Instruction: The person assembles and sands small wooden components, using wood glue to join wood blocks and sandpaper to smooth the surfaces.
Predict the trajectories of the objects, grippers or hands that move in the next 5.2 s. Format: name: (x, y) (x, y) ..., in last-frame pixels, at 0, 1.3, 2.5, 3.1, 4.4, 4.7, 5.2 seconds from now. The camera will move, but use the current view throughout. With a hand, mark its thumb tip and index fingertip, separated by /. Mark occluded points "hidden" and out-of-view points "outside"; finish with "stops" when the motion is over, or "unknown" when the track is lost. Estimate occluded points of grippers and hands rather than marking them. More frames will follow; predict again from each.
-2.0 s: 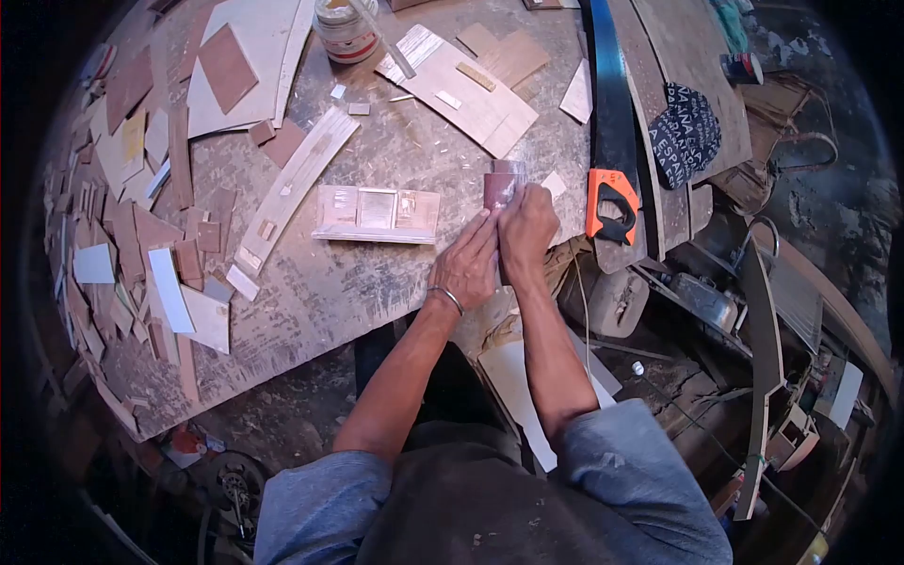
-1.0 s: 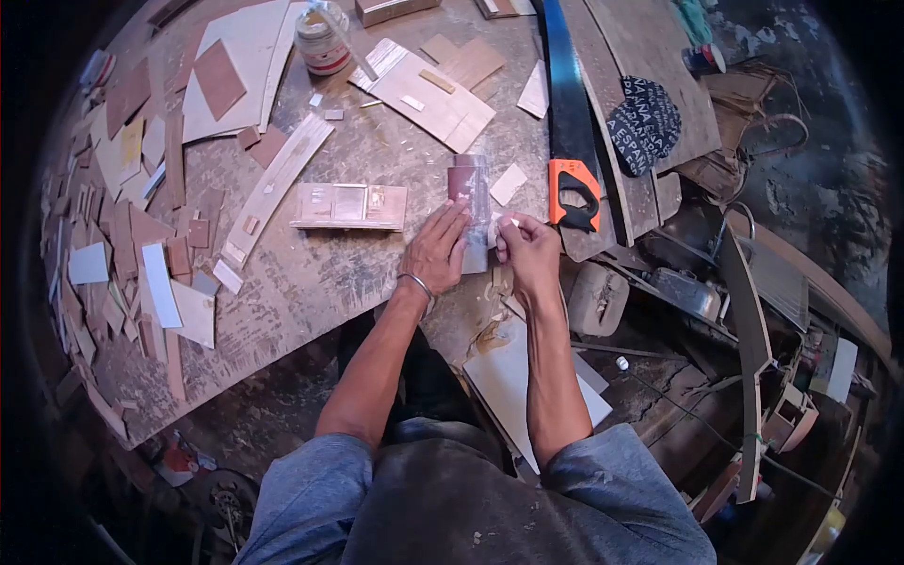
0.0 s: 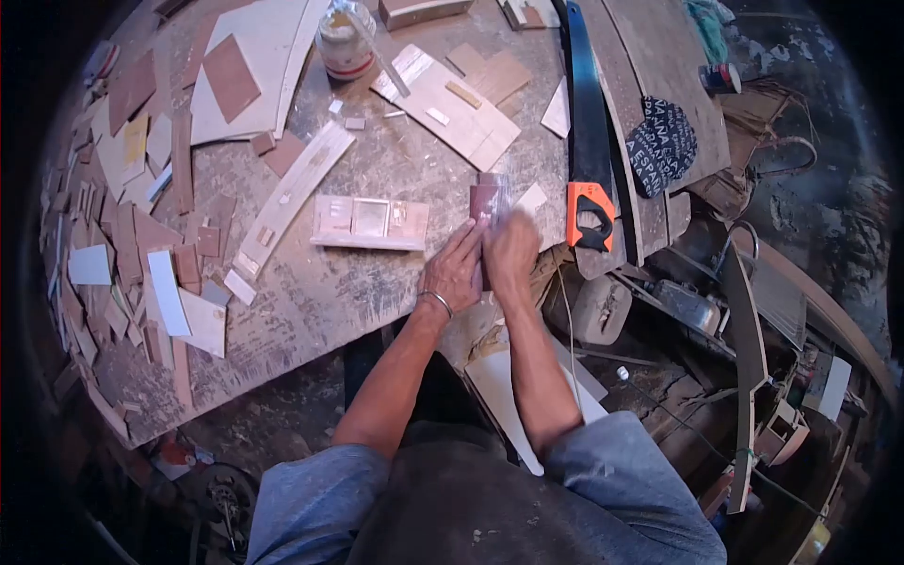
small pale wood strip: hidden hidden (549, 284) (516, 227) (535, 223) (536, 260) (509, 222)
left hand: (477, 262)/(485, 234) (481, 267)/(486, 237) (546, 273)/(547, 261) (487, 265)/(490, 230) (487, 258)/(489, 233) (520, 268)/(520, 256) (482, 249)/(488, 226)
right hand: (494, 229)/(501, 228) (498, 204)/(504, 206) (562, 293)/(553, 270) (519, 236)/(522, 220) (527, 235)/(546, 209) (534, 271)/(546, 246) (512, 222)/(515, 215)

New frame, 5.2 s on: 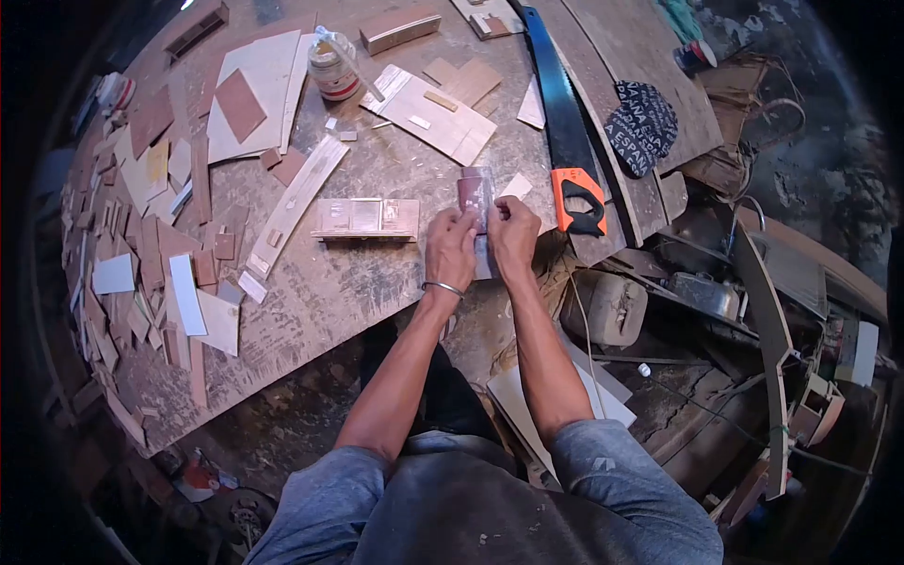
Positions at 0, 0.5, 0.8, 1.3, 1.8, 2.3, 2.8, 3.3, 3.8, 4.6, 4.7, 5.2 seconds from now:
small pale wood strip: (493, 208) hidden hidden hidden hidden hidden hidden hidden hidden hidden hidden (510, 253)
right hand: (495, 207)/(498, 201) (485, 206)/(489, 208) (484, 219)/(489, 223) (484, 219)/(488, 220) (486, 206)/(487, 192) (484, 205)/(484, 192) (483, 212)/(486, 191) (483, 218)/(485, 200) (487, 227)/(487, 210) (485, 210)/(487, 187) (485, 221)/(489, 197) (516, 261)/(514, 251)

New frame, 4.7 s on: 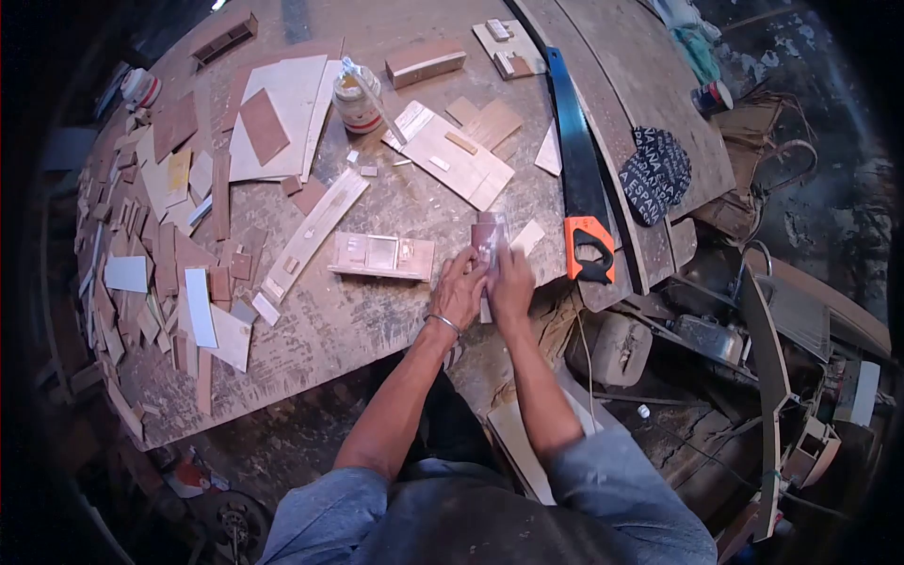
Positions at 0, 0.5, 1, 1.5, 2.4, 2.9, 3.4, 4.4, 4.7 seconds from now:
small pale wood strip: hidden (518, 303) (554, 380) (556, 344) hidden hidden hidden hidden hidden
left hand: (481, 281)/(486, 265) (484, 281)/(490, 265) (537, 379)/(552, 363) (548, 357)/(556, 354) (468, 293)/(487, 262) (463, 293)/(487, 263) stops
right hand: (496, 266)/(502, 243) (524, 312)/(523, 302) (570, 385)/(565, 372) (567, 360)/(567, 338) (500, 258)/(502, 253) (497, 273)/(500, 271) (493, 271)/(497, 267) (499, 252)/(501, 244) (497, 264)/(500, 261)

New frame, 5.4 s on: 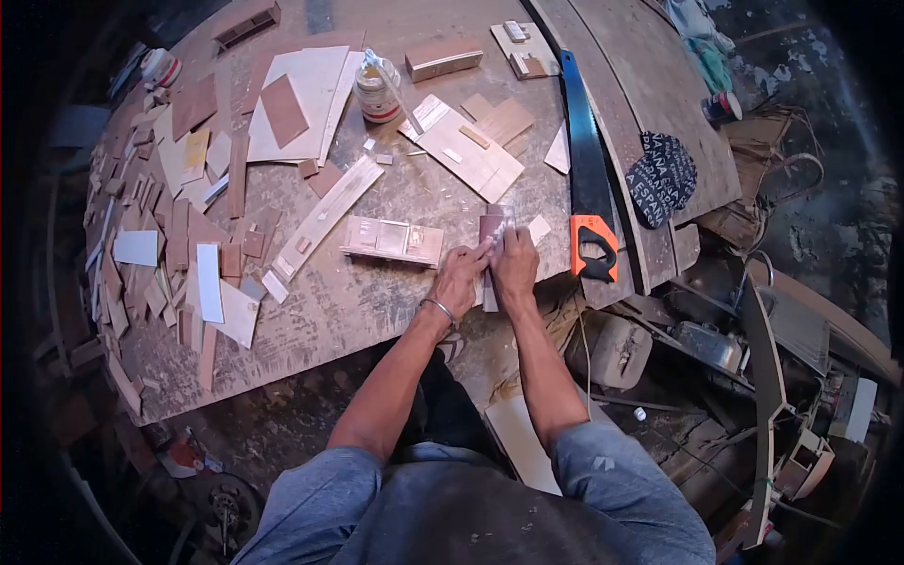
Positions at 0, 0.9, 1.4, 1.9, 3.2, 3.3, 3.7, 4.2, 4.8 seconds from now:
small pale wood strip: hidden (536, 328) (435, 385) (495, 338) (394, 221) (334, 199) (234, 247) (234, 279) (222, 300)
miniature wooden cabinet assembly: (393, 242) (393, 242) (393, 242) (397, 241) (339, 204) (343, 205) (355, 211) (364, 229) (365, 249)
left hand: (465, 285)/(491, 257) (498, 321)/(512, 298) (427, 361)/(440, 361) (375, 258)/(376, 238) (242, 206)/(289, 165) (245, 204)/(293, 166) (262, 198)/(307, 170) (267, 210)/(310, 184) (282, 233)/(312, 212)
right hand: (495, 246)/(503, 241) (547, 338)/(545, 327) (437, 396)/(435, 380) (494, 341)/(496, 322) (392, 240)/(411, 171) (331, 226)/(356, 150) (260, 264)/(244, 237) (259, 290)/(247, 271) (251, 315)/(225, 289)

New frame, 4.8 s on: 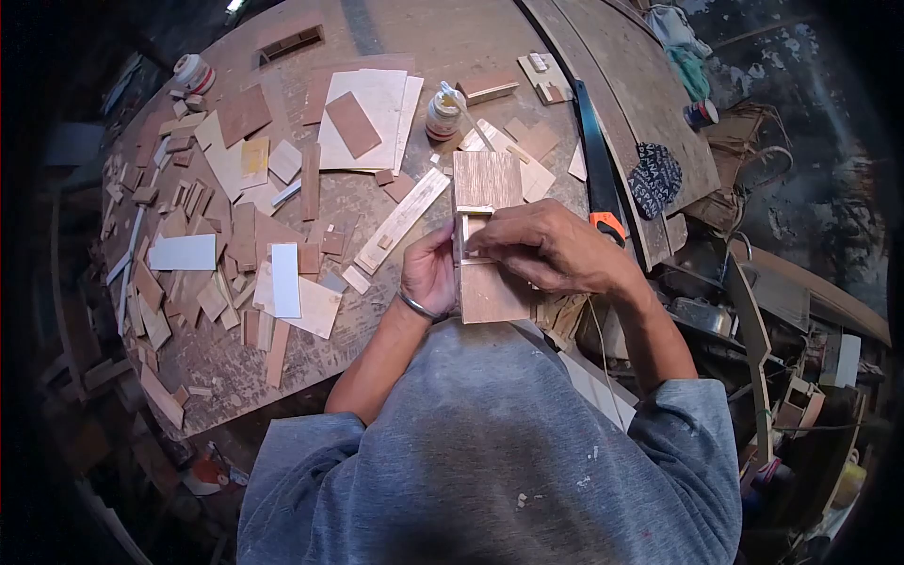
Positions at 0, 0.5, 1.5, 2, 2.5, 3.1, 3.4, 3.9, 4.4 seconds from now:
small pale wood strip: (472, 257) (469, 276) (495, 261) (490, 263) (601, 226) (555, 252) (556, 252) hidden hidden
miniature wooden cabinet assembly: (490, 237) (491, 247) (491, 233) (493, 238) (483, 244) (466, 234) stops
left hand: (445, 223)/(473, 210) (445, 230)/(480, 218) (442, 217)/(480, 201) (447, 223)/(479, 207) (447, 228)/(472, 217) (473, 227)/(470, 221) (485, 245)/(478, 241) (535, 243)/(540, 227) (530, 246)/(538, 225)
right hand: (501, 263)/(477, 250) (510, 288)/(474, 276) (483, 269)/(507, 234) (505, 285)/(509, 258) (603, 233)/(602, 226) (556, 255)/(559, 248) (554, 252)/(558, 243) (543, 247)/(546, 241) (543, 234)/(546, 231)

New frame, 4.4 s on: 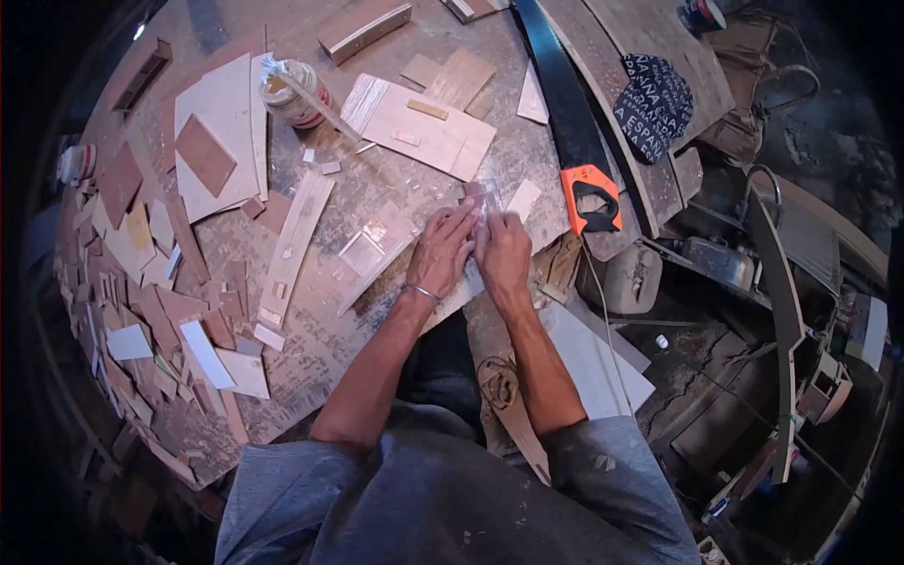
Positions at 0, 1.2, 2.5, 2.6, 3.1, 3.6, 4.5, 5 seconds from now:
small pale wood strip: hidden hidden hidden hidden hidden (494, 185) (487, 280) hidden
left hand: (467, 248)/(475, 215) (467, 245)/(474, 215) (468, 256)/(474, 223) (467, 245)/(475, 210) (467, 245)/(475, 212) (470, 244)/(474, 214) (363, 293)/(365, 276) (464, 258)/(481, 230)
right hand: (484, 227)/(488, 221) (485, 228)/(486, 223) (485, 221)/(488, 221) (485, 222)/(488, 222) (483, 239)/(485, 231) (497, 194)/(497, 189) (492, 292)/(496, 258) (493, 238)/(497, 230)

